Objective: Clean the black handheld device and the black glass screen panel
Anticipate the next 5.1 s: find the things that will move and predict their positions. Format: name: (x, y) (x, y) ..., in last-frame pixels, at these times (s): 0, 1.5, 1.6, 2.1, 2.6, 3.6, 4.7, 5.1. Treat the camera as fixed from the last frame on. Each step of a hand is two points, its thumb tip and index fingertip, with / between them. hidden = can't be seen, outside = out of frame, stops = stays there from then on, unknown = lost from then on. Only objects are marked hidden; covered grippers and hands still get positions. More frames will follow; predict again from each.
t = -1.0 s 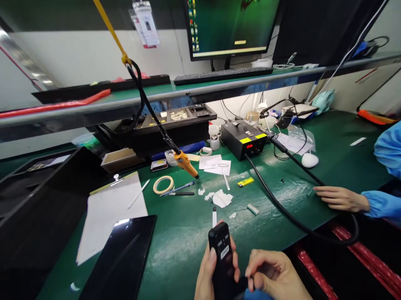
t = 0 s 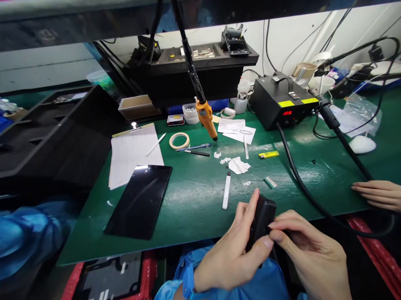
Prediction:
black handheld device: (261, 223) (258, 227) (259, 228) stops
left hand: (275, 236)/(256, 189) (277, 243)/(258, 195) (278, 245)/(261, 196) (275, 252)/(265, 202) (276, 254)/(262, 200) (273, 246)/(263, 201) (274, 256)/(266, 204) (271, 241)/(263, 203)
right hand: (269, 227)/(269, 230) (269, 231)/(268, 226) (269, 232)/(269, 229) (271, 241)/(270, 241) (266, 235)/(269, 238) (265, 230)/(270, 228) (268, 232)/(270, 233) (269, 232)/(269, 232)

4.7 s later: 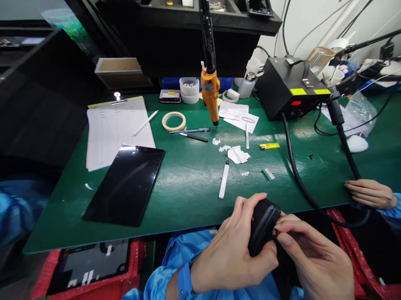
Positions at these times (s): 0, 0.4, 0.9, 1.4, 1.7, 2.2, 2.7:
black handheld device: (263, 227) (263, 224) (263, 221) (264, 221) (265, 222) (234, 211) (208, 201)
metal tweezers: (247, 137) (247, 137) (247, 137) (247, 137) (247, 137) (247, 137) (248, 128)
left hand: (275, 250)/(267, 197) (274, 236)/(265, 196) (272, 234)/(264, 196) (274, 235)/(265, 196) (275, 238)/(266, 197) (243, 214)/(237, 187) (212, 202)/(209, 177)
right hand: (275, 228)/(274, 228) (272, 226)/(272, 226) (270, 226)/(275, 228) (273, 230)/(286, 225) (268, 220)/(282, 225) (247, 193)/(249, 200) (243, 131)/(248, 132)

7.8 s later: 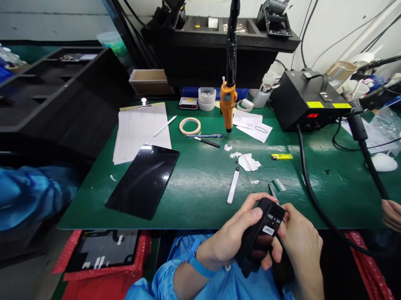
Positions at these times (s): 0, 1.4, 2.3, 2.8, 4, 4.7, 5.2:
black handheld device: (259, 238) (267, 244) (263, 223) (239, 216) (240, 216) stops
metal tweezers: (273, 193) (265, 196) stops
left hand: (261, 204)/(276, 205) (273, 227)/(282, 199) (243, 198)/(236, 192) (246, 184)/(240, 193) (248, 185)/(246, 195) (236, 179)/(251, 181) (244, 179)/(242, 174)
right hand: (272, 204)/(277, 221) (285, 228)/(283, 201) (278, 236)/(297, 220) (253, 231)/(252, 225) (249, 221)/(251, 221) (246, 230)/(251, 228) (256, 218)/(242, 206)

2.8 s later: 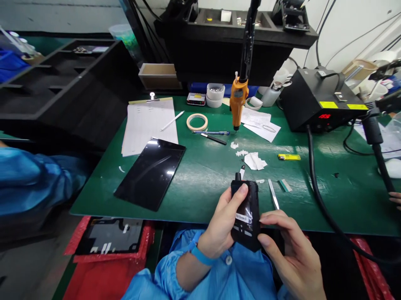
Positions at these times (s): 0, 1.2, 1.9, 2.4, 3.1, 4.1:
black handheld device: (246, 213) (246, 213) (248, 214) (248, 211) (250, 209) (246, 205)
left hand: (255, 182)/(247, 191) (258, 183)/(252, 193) (246, 176)/(258, 180) (254, 177)/(250, 172) (260, 178)/(255, 175) (269, 189)/(250, 179)
right hand: (259, 229)/(258, 223) (255, 219)/(256, 219) (252, 227)/(257, 226) (262, 217)/(248, 204) (259, 214)/(243, 207) (254, 220)/(238, 210)

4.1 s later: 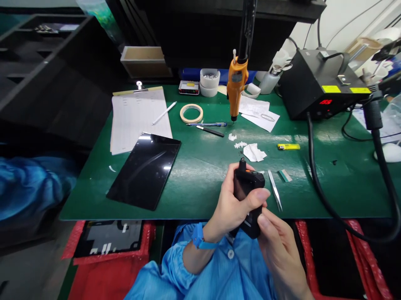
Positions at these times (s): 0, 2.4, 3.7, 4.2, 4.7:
black handheld device: (249, 200) (258, 205) (264, 218) (265, 246) (266, 250)
left hand: (276, 184)/(252, 172) (283, 194)/(250, 173) (257, 193)/(235, 180) (309, 270)/(270, 225) (290, 266)/(268, 221)
right hand: (257, 215)/(240, 204) (283, 221)/(246, 230) (314, 219)/(255, 216) (306, 224)/(254, 224) unknown

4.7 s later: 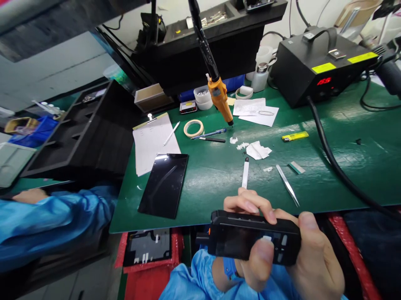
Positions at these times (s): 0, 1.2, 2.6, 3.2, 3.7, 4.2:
black handheld device: (254, 238) (282, 245) (270, 237) (257, 221) (248, 208) (248, 197)
left hand: (276, 250)/(256, 212) (307, 293)/(244, 210) outside/(233, 215) (275, 265)/(230, 193) (256, 219)/(239, 172) (258, 190)/(244, 166)

